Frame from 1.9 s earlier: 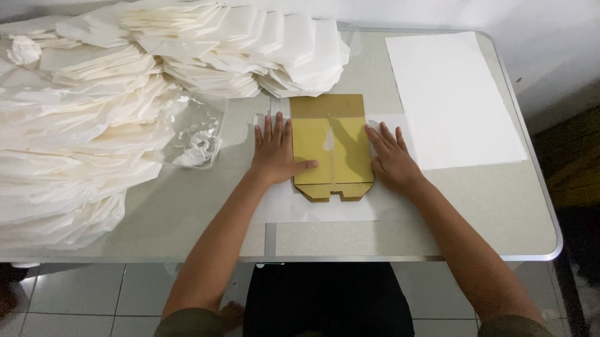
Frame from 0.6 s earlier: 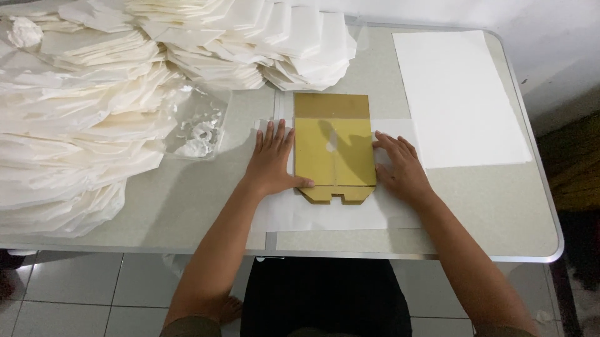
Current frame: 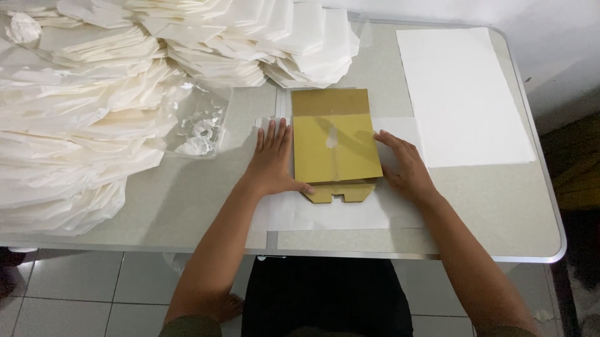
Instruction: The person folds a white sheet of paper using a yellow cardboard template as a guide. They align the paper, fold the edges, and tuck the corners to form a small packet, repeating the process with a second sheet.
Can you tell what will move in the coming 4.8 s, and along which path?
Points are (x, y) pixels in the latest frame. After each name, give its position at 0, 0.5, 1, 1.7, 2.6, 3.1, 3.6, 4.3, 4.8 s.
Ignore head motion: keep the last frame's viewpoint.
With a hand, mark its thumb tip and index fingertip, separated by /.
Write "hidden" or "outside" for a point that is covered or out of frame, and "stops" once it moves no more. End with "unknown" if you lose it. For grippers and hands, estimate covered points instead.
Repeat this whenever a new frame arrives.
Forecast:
yellow cardboard template: (335, 144) (333, 140) (332, 129) stops
right hand: (380, 166)/(378, 134) (381, 105)/(399, 77) (384, 144)/(396, 109) (374, 161)/(374, 132) (377, 162)/(373, 134) (377, 162)/(373, 134) (377, 162)/(372, 134) (378, 161)/(374, 133) (383, 164)/(379, 131)

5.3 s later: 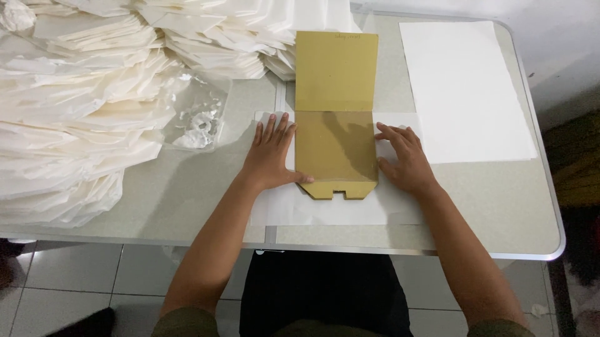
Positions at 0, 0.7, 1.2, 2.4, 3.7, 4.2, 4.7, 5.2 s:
left hand: (312, 182)/(295, 125) (312, 182)/(295, 125) (311, 177)/(295, 125) (288, 148)/(284, 102) (333, 172)/(324, 142) (334, 174)/(324, 141) (329, 193)/(321, 158) (328, 273)/(317, 213)
right hand: (382, 160)/(379, 125) (381, 161)/(375, 127) (377, 161)/(373, 130) (375, 162)/(371, 132) (375, 162)/(363, 136) (357, 164)/(348, 130) (335, 169)/(324, 144) (337, 170)/(323, 145)

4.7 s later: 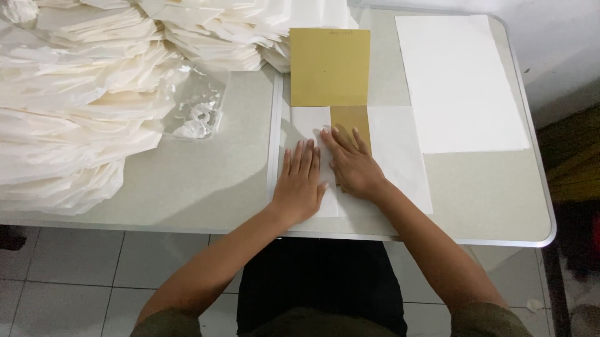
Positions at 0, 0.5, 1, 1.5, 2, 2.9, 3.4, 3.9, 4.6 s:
left hand: (326, 182)/(317, 148) (323, 258)/(313, 201) (312, 151)/(314, 128) (320, 149)/(313, 122) (321, 156)/(311, 124) (328, 152)/(318, 122) (328, 151)/(318, 121) (321, 149)/(311, 116) (320, 148)/(313, 121)
right hand: (332, 160)/(321, 135) (333, 160)/(319, 136) (333, 160)/(320, 135) (343, 154)/(346, 117) (267, 147)/(258, 117) (188, 150)/(183, 123) (178, 139)/(174, 106) (265, 119)/(243, 102) (343, 128)/(333, 111)

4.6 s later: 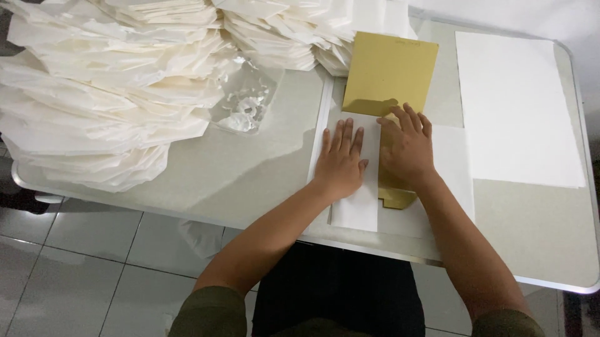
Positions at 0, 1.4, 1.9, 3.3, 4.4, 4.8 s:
right hand: (389, 141)/(380, 122) (385, 170)/(372, 158) (394, 149)/(380, 134) (387, 166)/(371, 154) (386, 157)/(375, 143) (390, 189)/(373, 170)

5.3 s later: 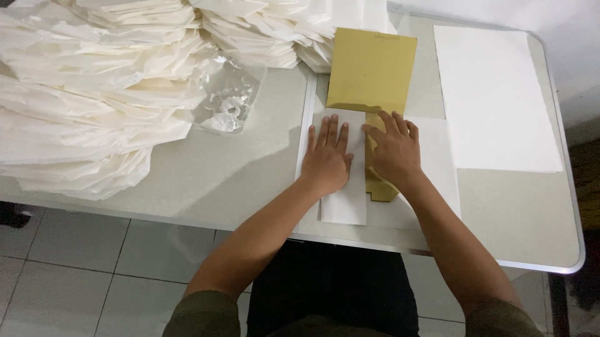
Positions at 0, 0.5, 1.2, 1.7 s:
right hand: (382, 148)/(364, 129) (379, 169)/(361, 158) (371, 132)/(358, 122) (372, 168)/(361, 151)

